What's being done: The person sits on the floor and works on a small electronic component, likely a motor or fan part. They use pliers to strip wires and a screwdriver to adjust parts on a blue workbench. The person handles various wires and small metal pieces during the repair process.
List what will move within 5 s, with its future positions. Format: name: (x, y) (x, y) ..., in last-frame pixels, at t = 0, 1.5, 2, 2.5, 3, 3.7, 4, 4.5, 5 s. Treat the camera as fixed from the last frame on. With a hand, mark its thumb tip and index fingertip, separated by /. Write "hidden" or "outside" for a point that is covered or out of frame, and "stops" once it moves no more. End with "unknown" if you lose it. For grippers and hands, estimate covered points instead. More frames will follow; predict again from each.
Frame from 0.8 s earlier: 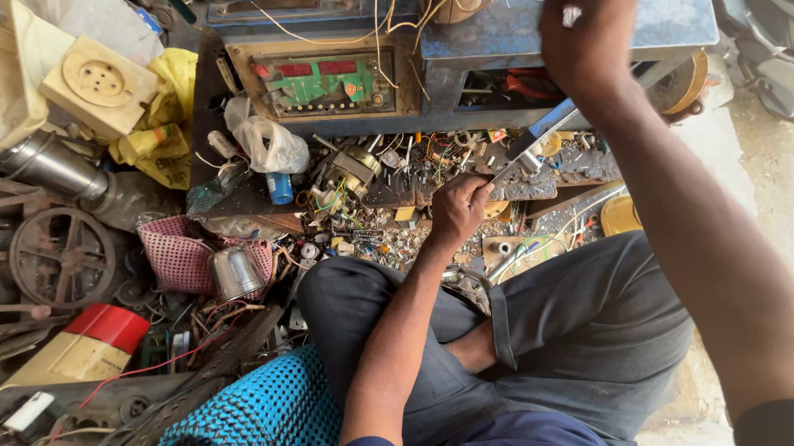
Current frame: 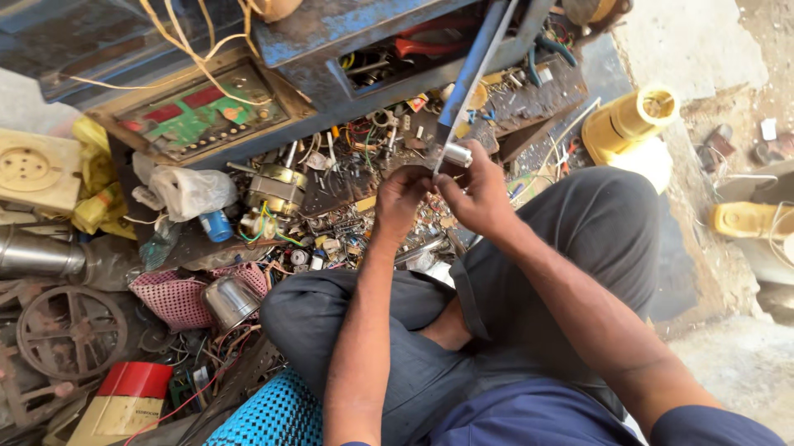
blue metal cabinet door with lock: (476, 74) (485, 140) (477, 120) (490, 80) (489, 65) (453, 76) (436, 69) (427, 61) (430, 68)
left hand: (429, 181)/(433, 177) (439, 178)/(441, 173) (442, 173)/(440, 168) (456, 173)/(451, 160) (414, 193)/(409, 185) (404, 213)/(391, 203) (406, 185)/(386, 150) (398, 150)/(349, 114) (392, 141)/(366, 128)
right hand: (443, 176)/(451, 156) (478, 149)/(463, 155) (451, 177)/(443, 179) (451, 179)/(447, 171) (457, 159)/(445, 172) (415, 192)/(422, 147) (402, 217)/(404, 152) (433, 312)/(420, 271) (419, 320)/(402, 270)

